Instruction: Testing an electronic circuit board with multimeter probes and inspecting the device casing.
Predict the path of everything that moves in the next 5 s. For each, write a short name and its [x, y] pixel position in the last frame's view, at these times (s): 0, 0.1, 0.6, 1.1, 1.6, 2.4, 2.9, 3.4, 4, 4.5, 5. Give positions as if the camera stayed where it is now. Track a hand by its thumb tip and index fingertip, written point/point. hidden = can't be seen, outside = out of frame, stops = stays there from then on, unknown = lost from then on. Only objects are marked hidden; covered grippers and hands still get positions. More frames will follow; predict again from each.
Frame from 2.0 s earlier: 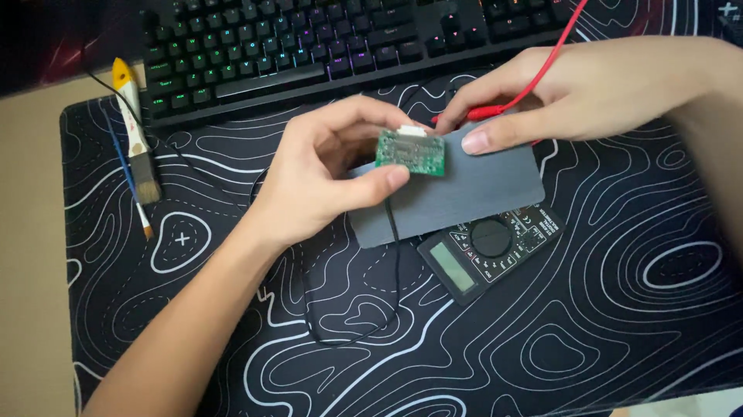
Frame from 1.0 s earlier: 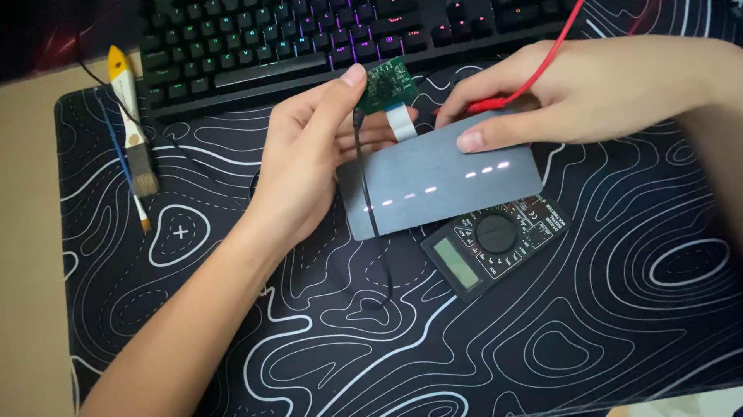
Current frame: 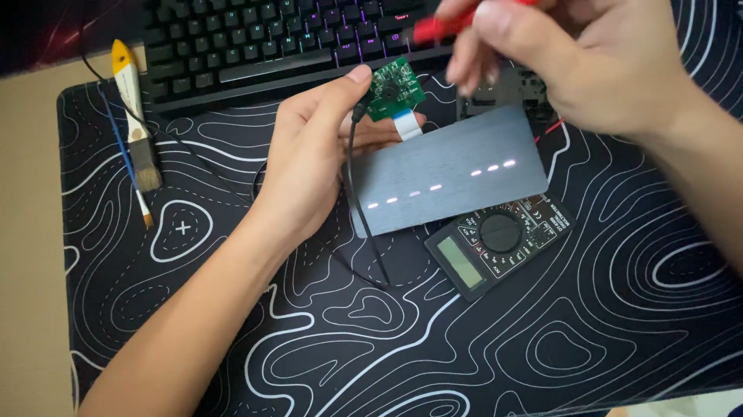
red multimeter probe: [459, 22] [531, 9] [437, 35] [439, 37] [561, 9] [503, 39] [500, 36] stops
left hand: [368, 70]/[375, 119] [370, 70]/[357, 119] [374, 71]/[395, 103] [374, 71]/[396, 105] [372, 71]/[393, 107] [378, 77]/[411, 99] stops
right hand: [484, 11]/[448, 26] [453, 24]/[426, 21] [399, 64]/[411, 64] [397, 63]/[411, 64] [469, 1]/[474, 63] [449, 38]/[442, 52] [453, 34]/[446, 48] [453, 34]/[445, 48] [452, 34]/[446, 47] [445, 33]/[439, 47] [451, 33]/[443, 47]

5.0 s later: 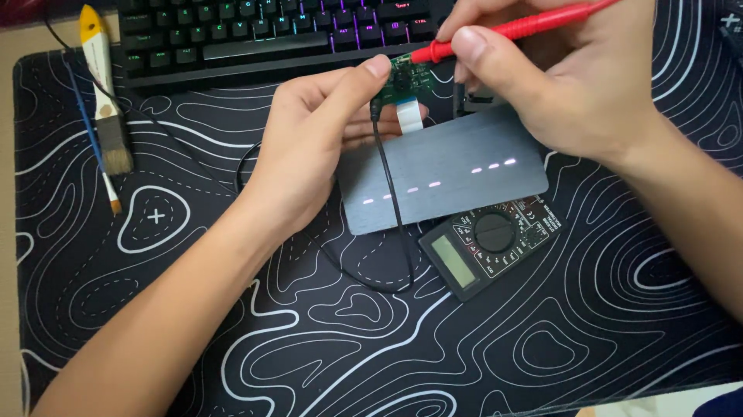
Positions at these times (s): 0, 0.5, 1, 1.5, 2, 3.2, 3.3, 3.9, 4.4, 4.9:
green circuit board: [405, 79] [404, 76] [412, 86] [415, 91] [417, 94] [424, 100] stops
red multimeter probe: [506, 31] [552, 5] [496, 8] [460, 35] [459, 36] [456, 46] stops
black power cable: [410, 264] [410, 264] [406, 274] [426, 279] stops
left hand: [383, 64]/[412, 90] [385, 64]/[378, 106] [393, 72]/[370, 120] [398, 81]/[417, 99] [399, 82]/[403, 112] [404, 96]/[417, 96] stops
right hand: [460, 23]/[449, 38] [491, 81]/[455, 38] outside/[483, 38] [464, 28]/[433, 52] [465, 21]/[432, 49] [461, 33]/[432, 56] stops

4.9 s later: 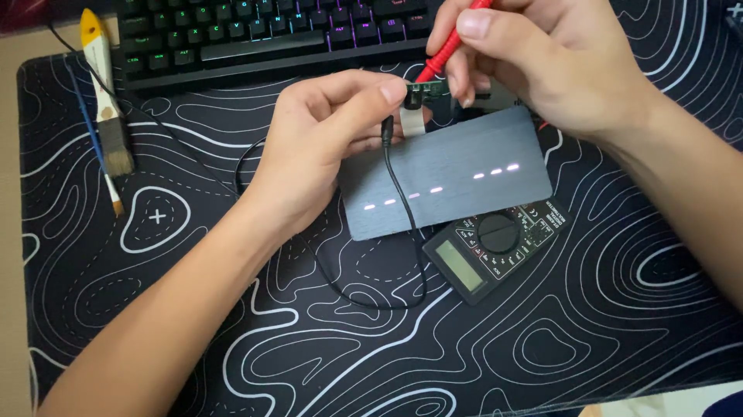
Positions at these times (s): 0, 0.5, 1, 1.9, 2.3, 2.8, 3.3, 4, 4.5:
green circuit board: [421, 91] [421, 94] [422, 94] [423, 93] [423, 93] [421, 91] [423, 93] [446, 123] [474, 198]
gray LED display panel: [445, 174] [445, 174] [445, 174] [445, 174] [445, 174] [445, 174] [445, 174] [467, 196] [529, 221]
red multimeter probe: [455, 39] [460, 38] [458, 38] [458, 36] [467, 31] [469, 31] [468, 36] [495, 19] [684, 81]
black power cable: [423, 276] [423, 276] [423, 276] [423, 276] [423, 276] [423, 276] [423, 276] [432, 285] [456, 302]
left hand: [399, 90]/[415, 93] [400, 89]/[416, 93] [401, 92]/[415, 94] [402, 91]/[416, 94] [404, 92]/[415, 94] [403, 90]/[414, 90] [404, 91]/[415, 90] [428, 130]/[438, 107] [468, 236]/[476, 149]
right hand: [461, 21]/[431, 49] [466, 16]/[436, 50] [470, 15]/[436, 45] [471, 14]/[437, 44] [481, 5]/[448, 38] [483, 5]/[450, 36] [477, 10]/[446, 44] outside/[482, 18] [657, 116]/[597, 109]

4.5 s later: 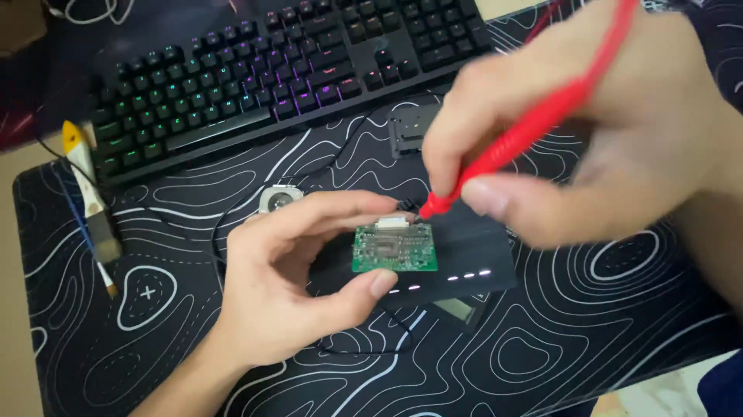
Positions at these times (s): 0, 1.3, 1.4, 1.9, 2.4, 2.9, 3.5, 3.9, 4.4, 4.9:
green circuit board: [394, 248] [364, 188] [361, 187] [357, 185] stops
gray LED display panel: [447, 257] [399, 239] stops
red multimeter probe: [505, 147] [404, 129] [399, 126] [394, 123] [395, 125] [399, 116] [394, 118] [401, 113] [396, 114] [394, 115]
black power cable: [406, 336] [396, 318] stops
left hand: [394, 281]/[388, 206] [353, 202]/[358, 169] [351, 199]/[356, 168] [349, 194]/[355, 167] stops
right hand: [490, 177]/[456, 172] [378, 159]/[367, 159] [374, 150]/[368, 154] [372, 141]/[363, 144] [373, 142]/[363, 142] [379, 133]/[369, 135] [375, 134]/[366, 138] [381, 129]/[372, 135] [377, 130]/[368, 136] [374, 131]/[368, 139]

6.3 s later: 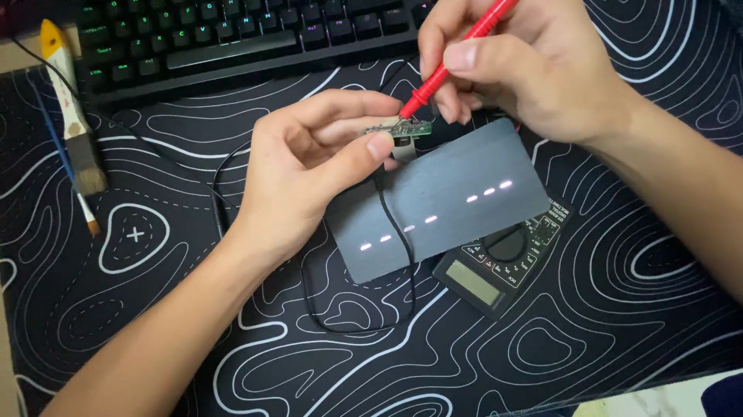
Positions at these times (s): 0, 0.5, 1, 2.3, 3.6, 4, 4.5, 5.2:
green circuit board: [399, 129] [397, 125] [407, 114] [395, 102] [390, 99] [390, 98] [397, 104] [403, 109]
red multimeter probe: [447, 67] [447, 66] [439, 60] [443, 39] [441, 53] [440, 53] [446, 52] [446, 47]
black power cable: [413, 292] [413, 292] [413, 292] [359, 255] [401, 256] stops
left hand: [389, 141]/[397, 108] [385, 137]/[393, 106] [378, 117]/[391, 114] [351, 100]/[394, 113] [381, 119]/[389, 153] [382, 123]/[393, 153] [384, 126]/[403, 139] [387, 128]/[410, 139]
right hand: [444, 55]/[427, 69] [450, 49]/[429, 68] [410, 117]/[398, 79] [405, 80]/[394, 76] [410, 115]/[388, 78] [409, 108]/[388, 79] [411, 89]/[398, 81] [406, 89]/[409, 86]

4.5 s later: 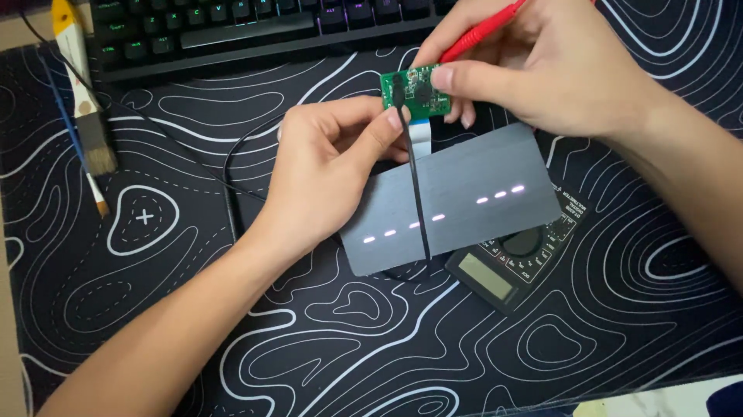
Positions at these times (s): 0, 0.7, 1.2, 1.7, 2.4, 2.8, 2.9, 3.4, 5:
green circuit board: [416, 93] [422, 98] [425, 89] [412, 99] [421, 90] [444, 107] [442, 109] [360, 126] [360, 126]
gray LED display panel: [448, 200] [448, 200] [448, 200] [448, 200] [448, 200] [448, 200] [448, 200] [409, 232] [429, 201]
red multimeter probe: [470, 39] [471, 34] [471, 52] [440, 68] [473, 164] [494, 74] [490, 66] [465, 99] [641, 119]
black power cable: [427, 250] [427, 250] [427, 250] [418, 245] [414, 278] [467, 246] [467, 246] [467, 246] hidden
left hand: [403, 114]/[421, 129] [406, 116]/[428, 129] [414, 113]/[425, 143] [419, 114]/[398, 170] [403, 114]/[412, 148] [419, 126]/[418, 151] [406, 137]/[404, 140] [349, 369]/[333, 324] [156, 147]/[114, 115]
right hand: [431, 77]/[418, 68] [426, 78]/[429, 75] [421, 105]/[416, 62] [416, 91]/[429, 88] [465, 235]/[413, 172] [470, 124]/[443, 94] [466, 119]/[448, 105] [445, 137]/[423, 122] [647, 111]/[660, 107]

